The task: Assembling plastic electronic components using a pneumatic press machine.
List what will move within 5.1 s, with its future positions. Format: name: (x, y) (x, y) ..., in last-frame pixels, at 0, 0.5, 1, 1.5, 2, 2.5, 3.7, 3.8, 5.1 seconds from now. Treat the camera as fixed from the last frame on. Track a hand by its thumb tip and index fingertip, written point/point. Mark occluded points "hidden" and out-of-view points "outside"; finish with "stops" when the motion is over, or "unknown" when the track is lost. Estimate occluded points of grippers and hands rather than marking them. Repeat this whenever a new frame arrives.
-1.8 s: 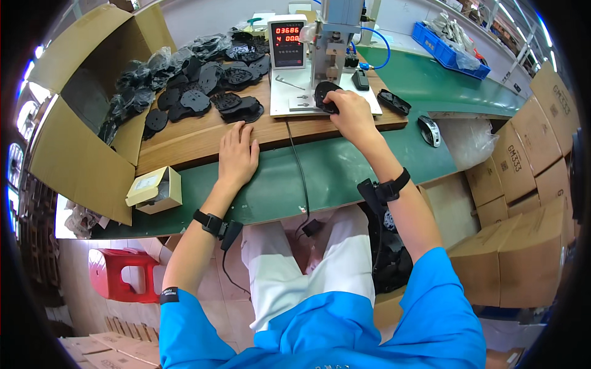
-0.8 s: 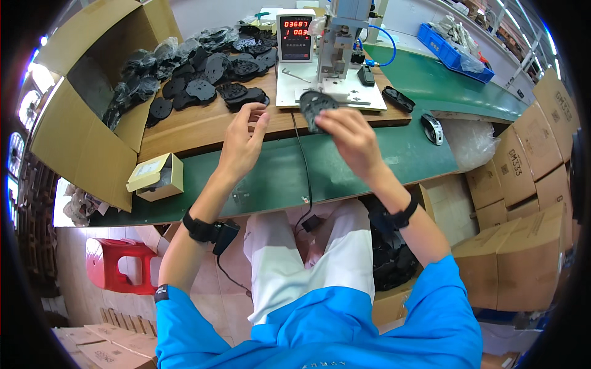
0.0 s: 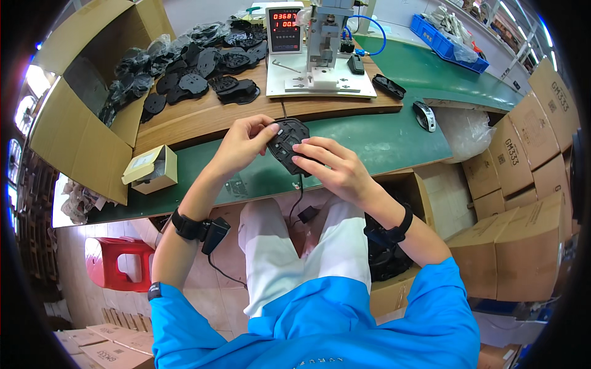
black plastic mouse base plate: (291, 145) (390, 232) (391, 226) hidden hidden hidden hidden hidden hidden
black plastic mouse base plate: (237, 89) (237, 89) (234, 88) (292, 165) (336, 87) (327, 77) stops
black plastic mouse base plate: (240, 97) (240, 97) (240, 97) (240, 97) (237, 92) (234, 82) (244, 119) (244, 118) (241, 124)
left hand: (280, 127)/(279, 134) (224, 101)/(218, 86) (237, 87)/(233, 82) (265, 151)/(271, 147) (234, 95)/(227, 86) (237, 87)/(219, 80) (241, 135)/(245, 118) stops
right hand: (313, 168)/(298, 159) (391, 234)/(394, 226) (381, 241)/(382, 229) (311, 185)/(316, 153) (343, 92)/(342, 83) (339, 91)/(328, 79) stops

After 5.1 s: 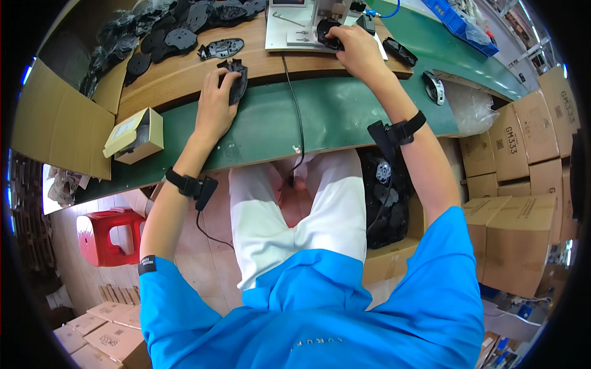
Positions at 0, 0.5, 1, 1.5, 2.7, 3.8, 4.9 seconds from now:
black plastic mouse base plate: (331, 34) (331, 36) (330, 36) (368, 111) (387, 197) hidden hidden
black plastic mouse base plate: (235, 81) (235, 87) (233, 88) (270, 50) (330, 34) stops
black plastic mouse base plate: (222, 48) (222, 48) (222, 48) (222, 48) (222, 48) (222, 48) (233, 70)
left hand: (231, 96)/(237, 74) (228, 105)/(233, 79) (202, 108)/(221, 83) (261, 63)/(265, 44) (321, 50)/(338, 39) (320, 51)/(331, 27) (226, 95)/(233, 73)
right hand: (342, 48)/(330, 36) (342, 50)/(330, 41) (341, 49)/(329, 40) (380, 131)/(375, 109) (392, 206)/(392, 196) (340, 49)/(338, 40) (344, 54)/(336, 42)

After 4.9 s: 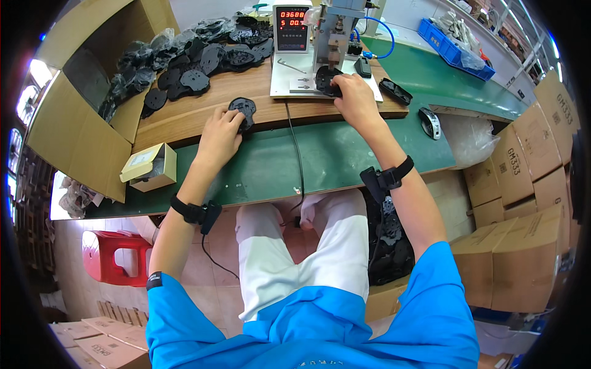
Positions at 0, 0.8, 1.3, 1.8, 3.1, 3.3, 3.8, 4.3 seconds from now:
black plastic mouse base plate: (329, 80) (348, 163) (395, 246) (390, 227) hidden hidden hidden hidden
black plastic mouse base plate: (240, 114) (311, 90) (332, 77) stops
black plastic mouse base plate: (195, 80) (195, 80) (195, 80) (195, 80) (194, 81) (195, 79) (186, 83) (231, 102)
left hand: (234, 137)/(241, 117) (297, 110)/(317, 96) (321, 94)/(338, 83) (320, 95)/(338, 83) (203, 83)/(184, 90) (201, 84)/(192, 91) (202, 86)/(187, 88) (234, 103)/(231, 94)
right hand: (341, 97)/(334, 86) (358, 179)/(360, 163) (397, 250)/(401, 248) (391, 227)/(393, 218) (336, 98)/(330, 83) (337, 90)/(332, 86) stops

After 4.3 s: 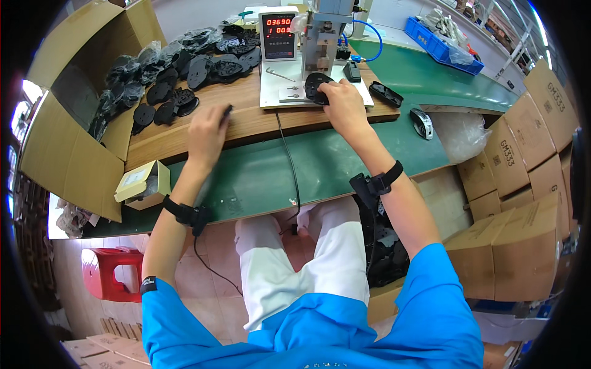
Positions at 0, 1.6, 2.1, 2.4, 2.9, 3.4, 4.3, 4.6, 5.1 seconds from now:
black plastic mouse base plate: (222, 115) (324, 86) (315, 85) (317, 88) (321, 89) (320, 89) (352, 127) (391, 229) (394, 241)
black plastic mouse base plate: (166, 113) (166, 113) (166, 113) (166, 113) (174, 107) (202, 128) (238, 123) (321, 97) (331, 86)
left hand: (224, 116)/(221, 107) (310, 103)/(322, 89) (310, 103)/(314, 87) (257, 99)/(251, 75) (182, 117)/(176, 96) (214, 125)/(202, 120) (241, 142)/(250, 123) (302, 115)/(321, 102) (309, 104)/(323, 92)
right hand: (330, 97)/(322, 92) (373, 222)/(377, 199) (327, 103)/(324, 95) (328, 106)/(325, 94) (330, 102)/(327, 97) (331, 101)/(326, 96) (358, 140)/(359, 130) (390, 236)/(395, 230) (389, 248)/(393, 243)

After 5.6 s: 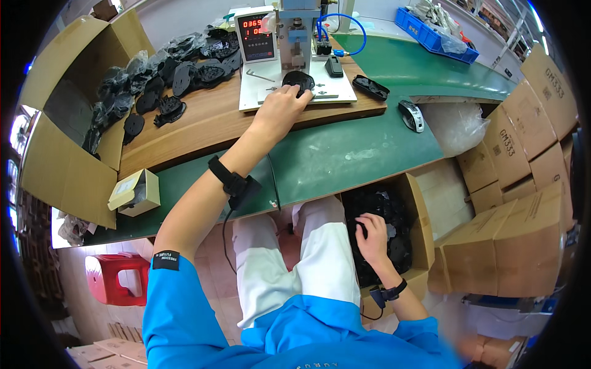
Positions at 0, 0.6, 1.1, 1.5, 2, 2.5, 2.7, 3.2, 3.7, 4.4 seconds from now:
black plastic mouse base plate: (297, 85) (291, 86) (285, 88) (285, 89) (284, 90) (286, 88) (289, 88) (349, 178) (388, 242) hidden
black plastic mouse base plate: (170, 105) (170, 105) (165, 110) (184, 123) (195, 130) (216, 150) (217, 139) (286, 94) (299, 83) (297, 88)
left hand: (292, 105)/(303, 91) (294, 103)/(301, 81) (191, 123)/(177, 106) (193, 129)/(193, 120) (213, 148)/(208, 120) (218, 167)/(229, 143) (221, 156)/(225, 137) (270, 113)/(287, 96) (291, 100)/(305, 87) (282, 103)/(295, 77)
right hand: (359, 227)/(360, 220) (310, 100)/(305, 88) (307, 101)/(300, 89) (310, 102)/(302, 91) (313, 103)/(304, 90) (309, 99)/(304, 94) (307, 98)/(302, 94) (350, 192)/(351, 174) (385, 253)/(387, 244) (361, 201)/(360, 187)

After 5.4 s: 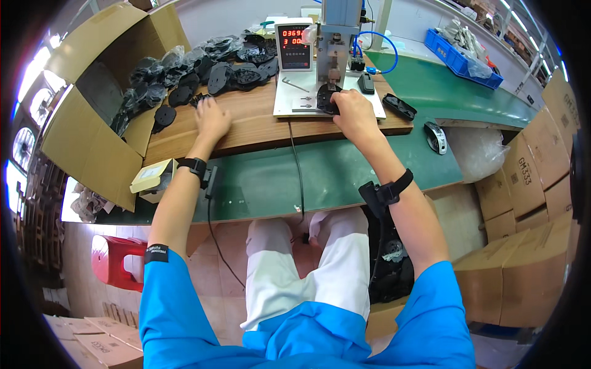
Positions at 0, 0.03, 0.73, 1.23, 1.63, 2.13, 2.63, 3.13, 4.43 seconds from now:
black plastic mouse base plate: (329, 99) (326, 98) (327, 99) (331, 99) (335, 100) (367, 203) (402, 261) hidden hidden
black plastic mouse base plate: (202, 102) (201, 104) (246, 130) (250, 143) (288, 120) (336, 100) (333, 95) stops
left hand: (227, 109)/(216, 94) (221, 111)/(210, 98) (246, 145)/(246, 133) (242, 161)/(250, 141) (278, 139)/(293, 121) (326, 115)/(341, 104) (324, 111)/(336, 100) (325, 113)/(340, 100) (251, 96)/(252, 89)
right hand: (339, 111)/(337, 106) (338, 111)/(336, 106) (339, 112)/(335, 107) (340, 116)/(337, 106) (344, 117)/(341, 101) (366, 222)/(375, 208) (401, 267)/(406, 259) (391, 235)/(397, 224) (339, 114)/(337, 107)

